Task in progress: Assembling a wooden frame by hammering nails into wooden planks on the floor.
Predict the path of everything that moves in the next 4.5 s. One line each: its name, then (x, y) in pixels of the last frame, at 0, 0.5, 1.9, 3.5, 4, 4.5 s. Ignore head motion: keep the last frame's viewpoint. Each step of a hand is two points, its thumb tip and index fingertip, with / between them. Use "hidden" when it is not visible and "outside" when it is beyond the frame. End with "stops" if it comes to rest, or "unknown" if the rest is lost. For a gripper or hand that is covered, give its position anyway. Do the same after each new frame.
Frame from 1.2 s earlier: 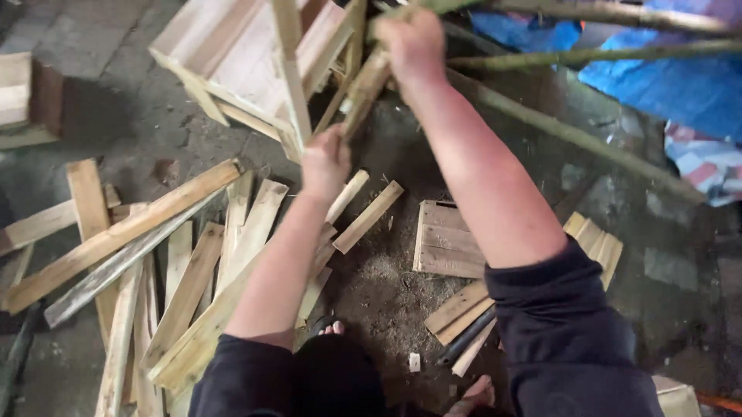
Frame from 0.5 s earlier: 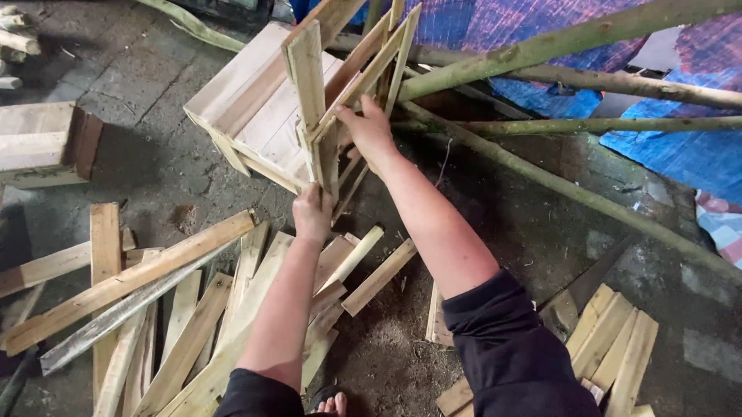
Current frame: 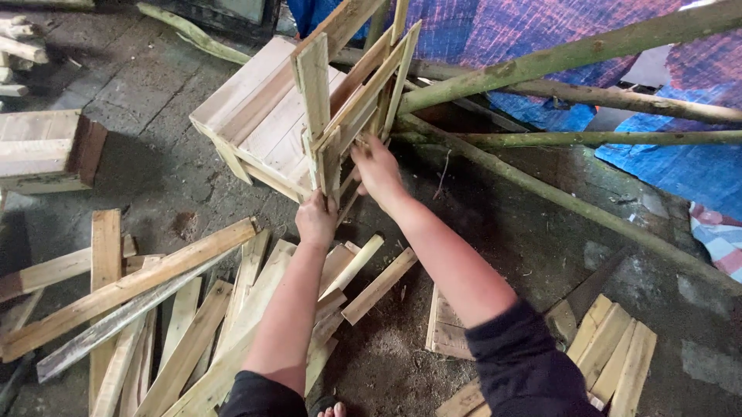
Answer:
rectangular four-plank wooden frame: (362, 122) (361, 124) (427, 152) hidden (615, 368) (645, 345)
left hand: (330, 200)/(322, 195) (332, 200)/(326, 204) (322, 130)/(305, 140) (480, 376)/(481, 345) (457, 385)/(464, 350) (506, 382)/(512, 370)
right hand: (353, 150)/(365, 140) (325, 138)/(359, 129) (424, 160)/(441, 133) unknown

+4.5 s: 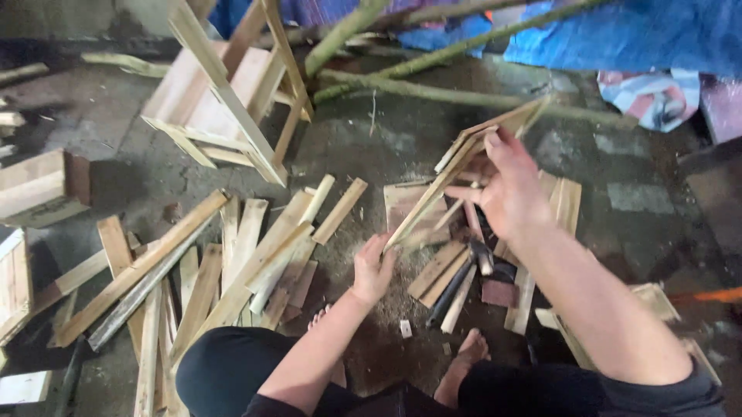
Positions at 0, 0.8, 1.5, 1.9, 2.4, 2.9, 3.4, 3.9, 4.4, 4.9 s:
rectangular four-plank wooden frame: (458, 168) (398, 205) (401, 223) (399, 213) (402, 222) (397, 245) (395, 253) (396, 261) (392, 250) (402, 231)
left hand: (397, 248)/(398, 237) (323, 227)/(327, 232) (328, 243)/(329, 248) (328, 244)/(324, 243) (328, 247)/(325, 241) (334, 259)/(330, 255) (333, 264)/(330, 261) (342, 271)/(338, 268) (328, 244)/(324, 245) (303, 196)/(308, 196)
right hand: (491, 133)/(491, 122) (461, 235)/(467, 231) (469, 214)/(476, 220) (475, 212)/(476, 213) (474, 212)/(478, 216) (455, 222)/(460, 222) (450, 225)/(458, 224) (450, 241)/(453, 242) (454, 230)/(455, 232) (472, 219)/(473, 215)

